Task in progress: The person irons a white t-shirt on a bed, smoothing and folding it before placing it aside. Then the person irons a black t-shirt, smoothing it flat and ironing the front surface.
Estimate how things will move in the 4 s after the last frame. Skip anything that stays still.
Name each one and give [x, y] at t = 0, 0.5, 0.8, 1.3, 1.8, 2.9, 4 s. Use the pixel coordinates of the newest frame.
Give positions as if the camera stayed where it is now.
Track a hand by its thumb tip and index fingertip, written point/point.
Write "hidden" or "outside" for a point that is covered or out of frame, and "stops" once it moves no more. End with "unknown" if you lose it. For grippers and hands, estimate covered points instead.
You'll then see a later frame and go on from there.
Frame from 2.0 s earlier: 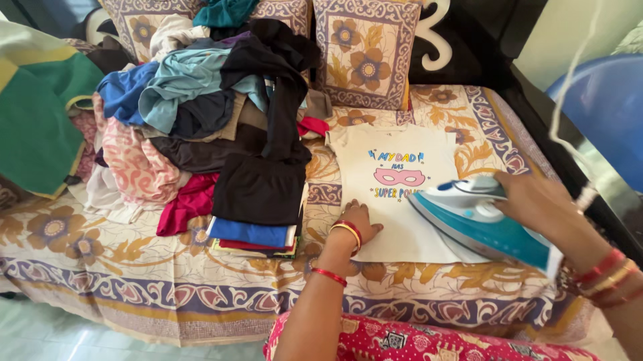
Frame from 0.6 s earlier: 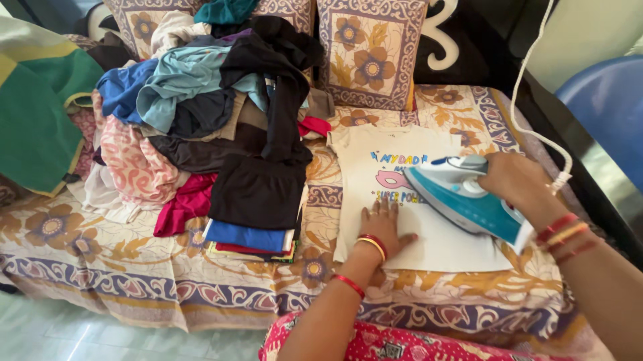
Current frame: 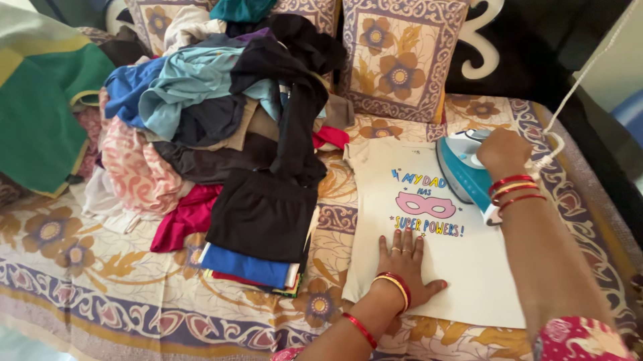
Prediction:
teal and white steam iron: [470, 172] [474, 225] [421, 171] [426, 206] [489, 309] [496, 208] [618, 251]
left hand: [445, 285]/[416, 234] [442, 284]/[401, 236] [441, 282]/[400, 235] [404, 241]/[381, 205] [379, 238]/[370, 209] [459, 284]/[427, 234] [455, 286]/[429, 242]
right hand: [488, 148]/[494, 147] [488, 204]/[496, 193] [437, 152]/[446, 145] [438, 186]/[446, 179] [505, 284]/[499, 257] [514, 182]/[524, 179] [507, 282]/[536, 264]

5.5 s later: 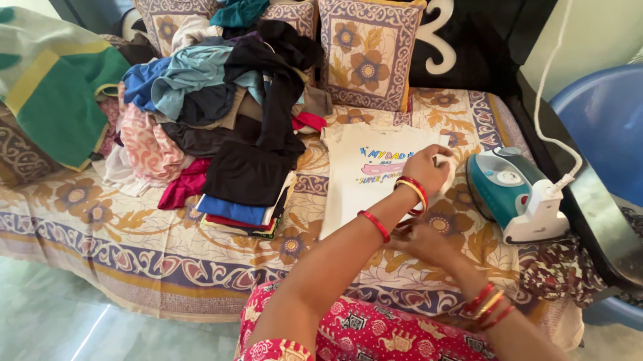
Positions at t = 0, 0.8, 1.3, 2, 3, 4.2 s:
white t-shirt with pink mask print: [380, 180] [396, 137] [420, 129] [429, 127] [382, 135] [383, 179]
left hand: [446, 165]/[447, 156] [367, 76]/[377, 43] [303, 15]/outside [295, 6]/[303, 27] [314, 157]/[309, 152] [392, 233]/[381, 203]
right hand: [393, 241]/[401, 229] [456, 183]/[458, 182] [561, 12]/[571, 12] [598, 20]/[597, 14] [463, 167]/[463, 160] [409, 237]/[418, 212]

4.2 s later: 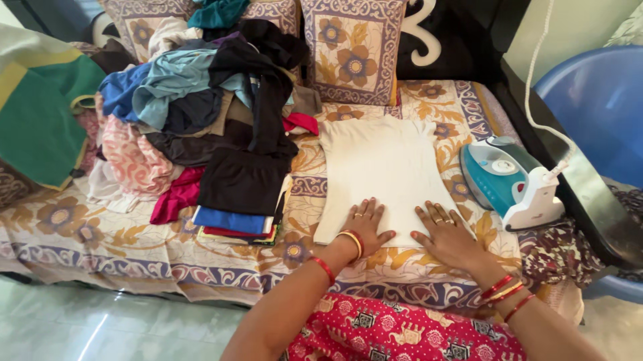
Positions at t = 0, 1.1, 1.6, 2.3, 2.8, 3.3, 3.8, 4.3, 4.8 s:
left hand: [396, 232]/[381, 202] [394, 206]/[378, 178] [386, 180]/[369, 156] [399, 160]/[383, 142] [386, 161]/[367, 143] [388, 161]/[367, 143] stops
right hand: [413, 234]/[419, 208] [396, 188]/[411, 168] [394, 187]/[410, 167] [394, 189]/[410, 170] [398, 183]/[413, 172] [420, 133]/[436, 127] [396, 139]/[404, 127] [381, 152]/[395, 140] [414, 203]/[436, 185]

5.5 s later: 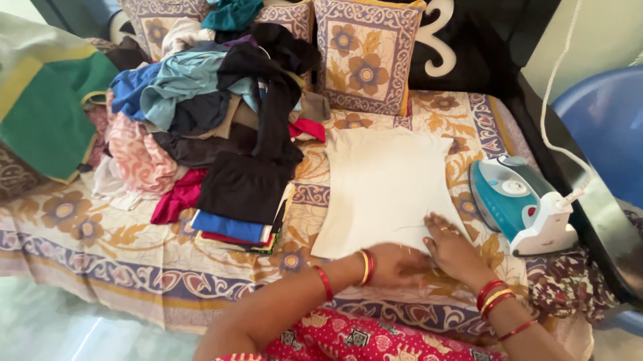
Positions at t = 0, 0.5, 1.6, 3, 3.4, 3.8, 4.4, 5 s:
teal and white steam iron: [516, 203] [516, 203] [516, 203] [415, 198] [367, 147] [397, 188] [366, 170] [412, 249]
left hand: [420, 286]/[426, 266] [415, 219]/[421, 207] [384, 239]/[355, 207] [390, 248]/[367, 213] [385, 245]/[360, 211] [384, 251]/[357, 216] [378, 248]/[360, 235] [333, 185]/[338, 172]
right hand: [427, 237]/[428, 215] [457, 269]/[463, 269] [470, 254]/[461, 258] [401, 174]/[425, 178] [359, 125]/[373, 124] [386, 167]/[402, 167] [356, 149]/[374, 147] [415, 231]/[410, 209]

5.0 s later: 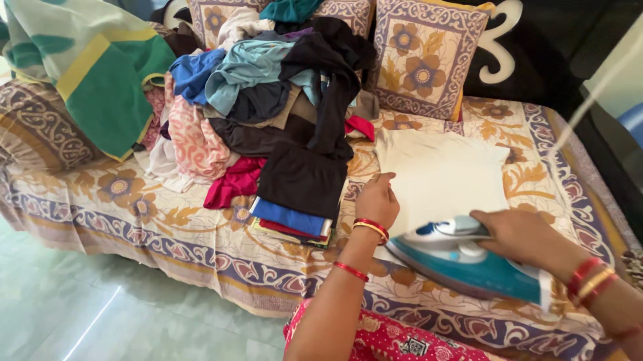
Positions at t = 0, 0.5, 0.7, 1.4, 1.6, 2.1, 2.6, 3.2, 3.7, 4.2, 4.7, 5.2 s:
teal and white steam iron: [465, 261] [489, 210] [476, 171] [513, 228] [546, 281] [505, 224] [502, 257] [456, 241] [496, 241] [430, 161] [437, 180] [516, 249]
left hand: [388, 188]/[393, 175] [446, 239]/[424, 205] [449, 247]/[424, 208] [437, 242]/[410, 203] [432, 243]/[409, 204] [431, 255]/[412, 209] [403, 197]/[404, 180] [382, 181]/[389, 167] [394, 207]/[397, 199] [450, 248]/[427, 213] [432, 229]/[416, 191] [442, 234]/[423, 200]
right hand: [475, 243]/[468, 219] [502, 191]/[508, 185] [492, 150]/[495, 146] [530, 212]/[533, 207] [555, 261]/[554, 232] [524, 205]/[526, 198] [523, 241]/[510, 211] [464, 223]/[461, 214] [506, 222]/[505, 203] [446, 140]/[449, 136] [442, 163]/[450, 154] [534, 234]/[532, 208]

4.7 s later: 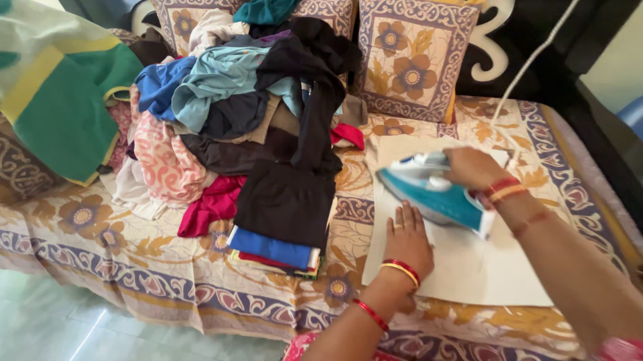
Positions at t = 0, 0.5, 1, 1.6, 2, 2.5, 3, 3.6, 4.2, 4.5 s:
teal and white steam iron: [435, 193] [524, 271] [476, 165] [511, 237] [511, 249] [436, 156] [484, 238] [558, 226] [598, 235] [598, 235]
white t-shirt with pink mask print: [447, 231] [447, 231] [447, 231] [447, 231] [447, 231] [447, 231] [447, 231] [447, 231] [447, 231] [452, 216]
left hand: [431, 247]/[413, 206] [442, 252]/[421, 215] [459, 265]/[433, 223] [459, 269]/[425, 222] stops
right hand: [440, 174]/[448, 163] [544, 254]/[540, 224] [498, 134]/[498, 137] [531, 216]/[530, 206] [532, 231]/[534, 217] [454, 128]/[456, 128] [509, 222]/[512, 219] [593, 197]/[594, 200] [538, 255]/[549, 229] [531, 275]/[541, 260]

